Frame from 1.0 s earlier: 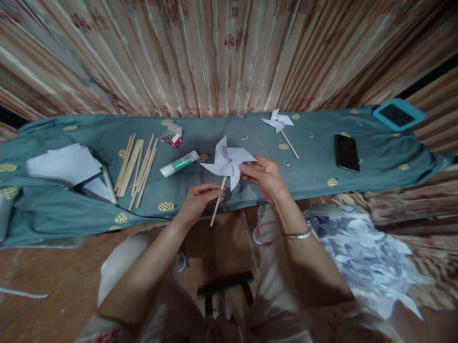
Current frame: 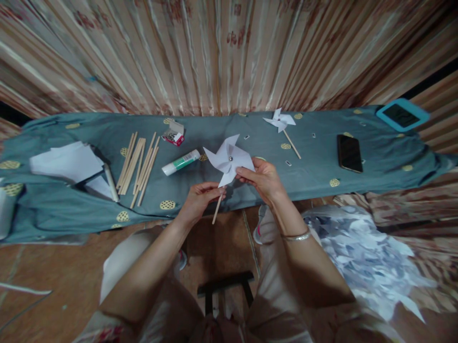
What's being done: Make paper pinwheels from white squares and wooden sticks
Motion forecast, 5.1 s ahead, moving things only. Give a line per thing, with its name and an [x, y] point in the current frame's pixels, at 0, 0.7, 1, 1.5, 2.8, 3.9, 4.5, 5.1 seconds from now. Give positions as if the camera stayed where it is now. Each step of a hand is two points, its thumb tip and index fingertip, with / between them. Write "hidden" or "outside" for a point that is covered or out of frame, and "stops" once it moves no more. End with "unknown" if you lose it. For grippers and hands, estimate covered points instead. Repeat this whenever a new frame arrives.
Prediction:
white paper pinwheel head: [230, 160] [226, 155] [224, 155] [238, 165] [241, 167] [239, 168] [240, 167] [231, 159]
wooden stick: [220, 195] [219, 190] [219, 191] [223, 200] [227, 202] [226, 204] [226, 203] [220, 197]
silver thumbtack: [231, 158] [226, 154] [226, 154] [239, 164] [243, 166] [243, 168] [242, 166] [234, 158]
left hand: [228, 190]/[225, 188] [225, 185]/[222, 183] [225, 186]/[222, 183] [232, 193]/[229, 191] [237, 197]/[233, 194] [236, 197]/[233, 195] [237, 196]/[233, 194] [230, 190]/[226, 188]
right hand: [235, 169]/[238, 166] [241, 164]/[243, 169] [242, 163]/[243, 167] [238, 171]/[243, 158] [236, 169]/[239, 163] [235, 171]/[239, 164] [239, 172]/[241, 161] [246, 160]/[249, 152]

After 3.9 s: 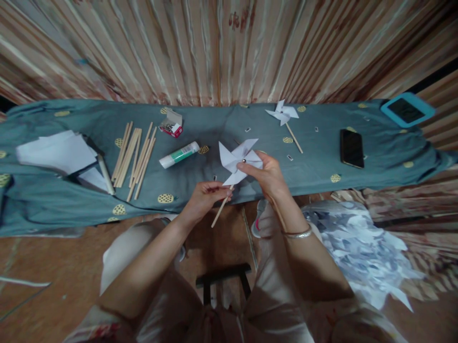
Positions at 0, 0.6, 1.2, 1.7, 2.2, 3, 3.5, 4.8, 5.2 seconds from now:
white paper pinwheel head: [240, 161] [241, 160] [232, 152] [233, 155] [230, 151] [224, 145] [228, 149] [225, 162] [225, 162]
wooden stick: [225, 198] [226, 197] [220, 191] [214, 190] [211, 181] [203, 172] [207, 176] [216, 153] [216, 153]
silver thumbtack: [244, 161] [244, 159] [235, 151] [237, 155] [234, 151] [227, 143] [231, 149] [227, 164] [227, 164]
left hand: [237, 191]/[233, 189] [238, 191]/[233, 188] [230, 183]/[225, 182] [229, 183]/[223, 182] [220, 177]/[220, 176] [216, 170]/[216, 173] [219, 174]/[217, 176] [228, 163]/[224, 165] [227, 164]/[223, 164]
right hand: [236, 164]/[240, 157] [240, 165]/[242, 154] [248, 153]/[251, 144] [236, 157]/[240, 155] [233, 150]/[234, 150] [227, 143]/[228, 147] [228, 151]/[228, 155] [228, 163]/[227, 162] [228, 162]/[228, 161]

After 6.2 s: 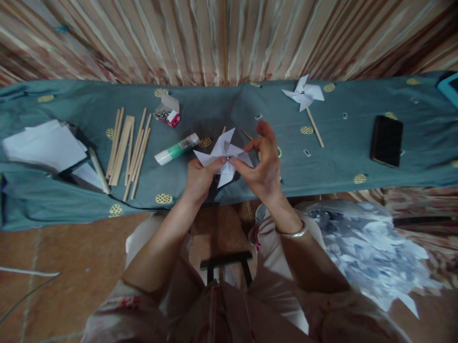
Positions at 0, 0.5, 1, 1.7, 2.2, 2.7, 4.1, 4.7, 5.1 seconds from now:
white paper pinwheel head: [225, 158] [221, 156] [217, 153] [209, 150] [213, 148] [219, 150] [223, 155] [227, 159] [229, 161]
silver thumbtack: [228, 157] [225, 157] [222, 153] [219, 148] [219, 179] hidden hidden hidden hidden
left hand: [227, 159]/[223, 156] [226, 157]/[222, 156] [218, 152]/[214, 152] [211, 148]/[205, 148] [215, 146]/[210, 146] [221, 149]/[216, 149] [226, 155]/[222, 152] [231, 160]/[228, 160] [234, 163]/[229, 167]
right hand: [232, 160]/[242, 149] [228, 160]/[226, 160] [241, 154]/[244, 154] [240, 165]/[242, 163] [236, 159]/[237, 157] [250, 149]/[248, 146] [243, 161]/[243, 155] [234, 163]/[233, 162] [237, 163]/[236, 164]

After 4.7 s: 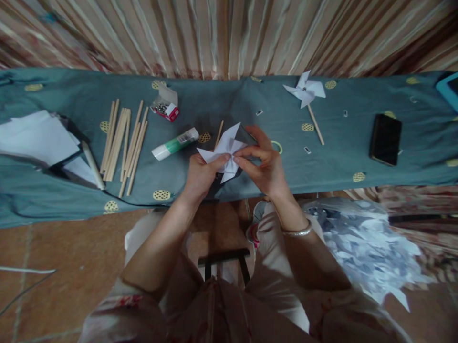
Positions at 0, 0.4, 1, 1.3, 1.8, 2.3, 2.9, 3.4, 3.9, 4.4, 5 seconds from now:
white paper pinwheel head: [227, 154] [228, 157] [228, 156] [221, 150] [224, 152] [227, 153] [228, 154] [228, 154] [228, 157] [229, 158] [231, 163]
left hand: [232, 156]/[228, 155] [234, 159]/[229, 164] [232, 155]/[227, 160] [225, 150]/[221, 150] [230, 153]/[226, 158] [232, 154]/[228, 156] [231, 155]/[227, 156] [232, 156]/[228, 157] [231, 158]/[228, 160] [231, 161]/[227, 163] [234, 166]/[228, 168]
right hand: [234, 159]/[233, 158] [237, 159]/[236, 161] [236, 158]/[235, 157] [236, 168]/[231, 161] [230, 165]/[228, 169] [233, 159]/[233, 161] [233, 158]/[234, 160] [234, 158]/[234, 160] [234, 160]/[235, 161] [233, 159]/[240, 152] [231, 168]/[234, 157]

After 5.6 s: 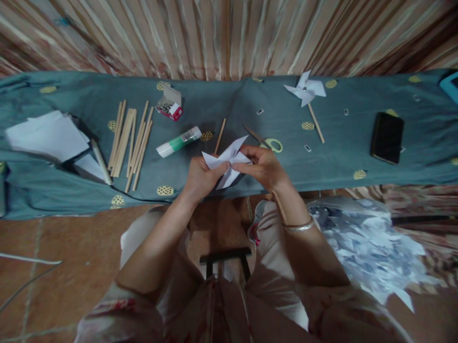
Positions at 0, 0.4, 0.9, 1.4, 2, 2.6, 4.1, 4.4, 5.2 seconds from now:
white paper pinwheel head: [229, 162] [229, 164] [230, 164] [235, 161] [223, 163] [186, 143] [196, 145] [202, 149] [211, 156]
silver thumbtack: hidden hidden hidden hidden hidden [218, 172] [224, 169] [225, 161] [217, 158]
left hand: [232, 164]/[225, 170] [232, 166]/[224, 175] [234, 167]/[229, 166] [241, 165]/[233, 161] [228, 163]/[223, 161] [190, 146]/[183, 144] [200, 146]/[194, 144] [205, 151]/[201, 149] [218, 158]/[216, 154]
right hand: [231, 167]/[235, 163] [231, 168]/[233, 164] [232, 167]/[231, 164] [236, 162]/[236, 160] [225, 164]/[225, 159] [229, 167]/[224, 166] [228, 172]/[225, 177] [228, 164]/[222, 166] [221, 161]/[220, 161]

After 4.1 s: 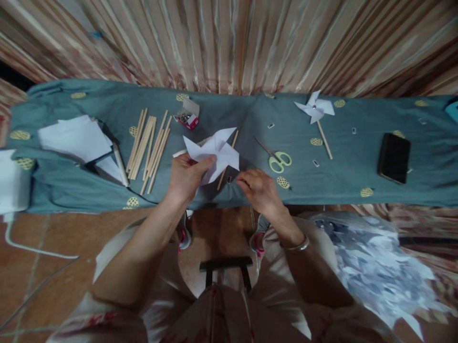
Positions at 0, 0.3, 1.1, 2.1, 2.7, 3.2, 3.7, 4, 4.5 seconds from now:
white paper pinwheel head: [214, 155] [219, 159] [227, 166] [229, 167] [232, 168] [233, 168] [232, 168] [235, 167] [236, 167]
silver thumbtack: [235, 178] [241, 173] [233, 169] [233, 170] hidden hidden hidden hidden hidden
left hand: [217, 157]/[212, 154] [221, 161]/[218, 158] [234, 169]/[232, 164] [235, 171]/[231, 166] [238, 172]/[232, 170] [236, 172]/[232, 170] [234, 170]/[231, 169] [238, 169]/[233, 167] [238, 168]/[235, 167]
right hand: [238, 181]/[235, 185] [243, 175]/[237, 177] [236, 172]/[235, 171] [236, 172]/[236, 172] [234, 172]/[237, 160] [235, 172]/[237, 173] [236, 172]/[234, 169] [238, 170]/[236, 167] [238, 169]/[236, 165]

